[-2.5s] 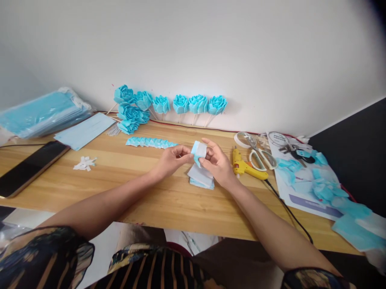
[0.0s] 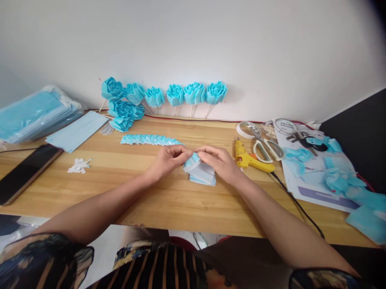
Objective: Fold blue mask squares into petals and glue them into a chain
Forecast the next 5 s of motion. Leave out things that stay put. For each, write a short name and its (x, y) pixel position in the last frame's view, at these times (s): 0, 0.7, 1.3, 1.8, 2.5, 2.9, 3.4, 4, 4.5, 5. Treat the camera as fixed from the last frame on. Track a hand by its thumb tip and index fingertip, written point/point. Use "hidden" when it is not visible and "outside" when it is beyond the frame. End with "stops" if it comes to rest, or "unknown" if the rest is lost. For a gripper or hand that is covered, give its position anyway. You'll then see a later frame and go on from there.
blue and white mask square: (192, 163) (195, 156) (192, 155) (193, 148) (195, 146) (196, 148) (197, 149) (201, 145) stops
left hand: (196, 153)/(187, 162) (194, 150)/(189, 158) (193, 149)/(188, 156) (191, 148)/(190, 154) (193, 152)/(193, 160) (194, 152)/(191, 163) (195, 154)/(190, 163) (190, 148)/(186, 160) (185, 144)/(177, 162) (194, 150)/(191, 157)
right hand: (198, 154)/(194, 155) (196, 158)/(200, 161) (201, 154)/(199, 148) (195, 159)/(189, 159) (201, 151)/(201, 151) (201, 150)/(201, 142) (198, 154)/(198, 135) (205, 147)/(203, 132) stops

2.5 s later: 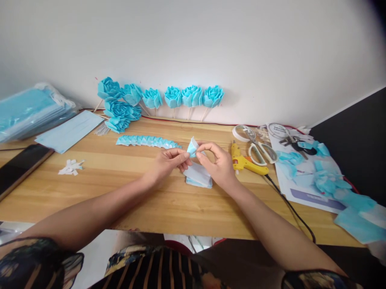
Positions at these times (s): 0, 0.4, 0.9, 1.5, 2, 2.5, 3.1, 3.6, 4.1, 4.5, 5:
left hand: (191, 154)/(190, 162) (192, 154)/(188, 165) (192, 157)/(187, 166) (187, 150)/(183, 162) (183, 146)/(174, 164) (192, 152)/(189, 159) (188, 149)/(186, 158) (189, 149)/(187, 160) (192, 151)/(184, 166) (189, 151)/(183, 165) (183, 143)/(185, 163)
right hand: (198, 154)/(198, 154) (199, 152)/(199, 145) (195, 156)/(195, 137) (202, 149)/(201, 135) (203, 150)/(200, 137) (202, 151)/(200, 137) (200, 152)/(201, 137) (199, 153)/(198, 139) (197, 155)/(195, 141) stops

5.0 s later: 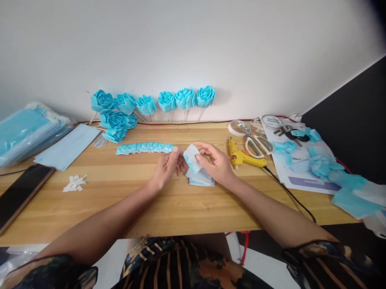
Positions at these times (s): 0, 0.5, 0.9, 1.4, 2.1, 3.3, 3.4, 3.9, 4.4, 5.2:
blue and white mask square: (192, 158) (192, 158) (193, 156) (197, 165) (191, 165) (196, 153) (196, 153) (196, 156) stops
left hand: (182, 147)/(186, 166) (180, 146)/(185, 159) (191, 157)/(186, 160) (196, 164)/(189, 170) (189, 159)/(188, 167) (190, 159)/(186, 153) (190, 161)/(185, 153) (189, 162)/(190, 163) (190, 161)/(190, 162) (190, 160)/(189, 156)
right hand: (196, 157)/(192, 145) (197, 156)/(194, 143) (198, 154)/(195, 142) (195, 160)/(191, 156) (199, 160)/(196, 163) (202, 150)/(199, 136) (202, 150)/(199, 136) (197, 155)/(193, 141) (194, 160)/(190, 145) (193, 162)/(189, 146)

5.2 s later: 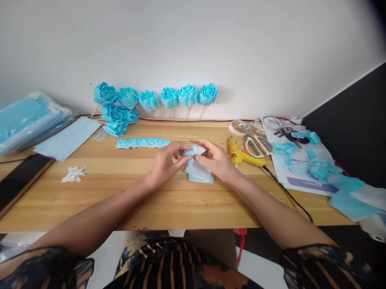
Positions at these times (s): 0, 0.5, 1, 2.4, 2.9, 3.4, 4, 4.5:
blue and white mask square: (195, 153) (194, 151) (193, 158) (193, 155) (194, 154) (192, 157) (188, 151) (184, 149)
left hand: (191, 155)/(190, 151) (185, 144)/(187, 152) (188, 149)/(189, 157) (183, 144)/(188, 144) (186, 147)/(186, 155) (193, 160)/(189, 162) (189, 153)/(183, 157) (184, 149)/(180, 152)
right hand: (193, 158)/(190, 141) (194, 157)/(190, 141) (193, 159)/(188, 142) (195, 158)/(190, 140) (196, 157)/(191, 139) (193, 161)/(187, 143) (207, 147)/(201, 127) (247, 164)/(236, 149)

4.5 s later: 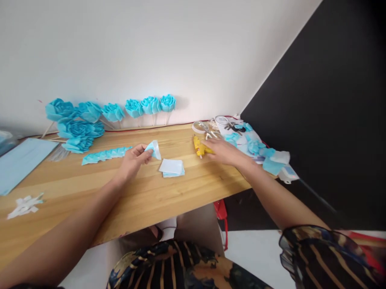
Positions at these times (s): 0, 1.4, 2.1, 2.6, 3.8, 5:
blue and white mask square: (154, 150) (151, 147) (153, 147) (155, 150) (148, 143) (147, 144)
yellow hot glue gun: (200, 147) (179, 140) (178, 143) (180, 143) (180, 145) (187, 139)
left hand: (154, 150)/(151, 154) (151, 145)/(148, 153) (152, 145)/(149, 153) (154, 147)/(151, 154) (147, 143)/(145, 150) (147, 143)/(143, 151)
right hand: (208, 153)/(198, 143) (180, 143)/(172, 133) (177, 147)/(169, 138) (177, 147)/(171, 135) (176, 149)/(171, 155) (185, 146)/(186, 130)

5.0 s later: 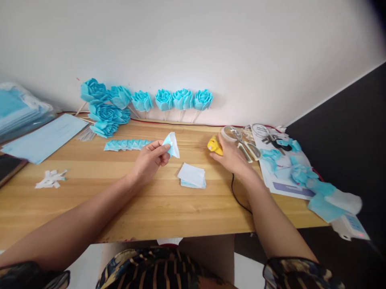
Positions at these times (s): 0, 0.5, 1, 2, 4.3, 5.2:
blue and white mask square: (172, 145) (181, 155) (182, 156) (176, 152) (178, 154) (181, 158)
yellow hot glue gun: (215, 146) (215, 164) (215, 164) (213, 148) hidden (221, 153)
left hand: (172, 144)/(165, 152) (181, 155)/(176, 159) (185, 160)/(177, 162) (177, 152)/(171, 157) (180, 154)/(173, 159) (184, 160)/(177, 163)
right hand: (210, 153)/(215, 135) (202, 151)/(195, 138) (184, 161)/(176, 141) (215, 154)/(216, 140) unknown

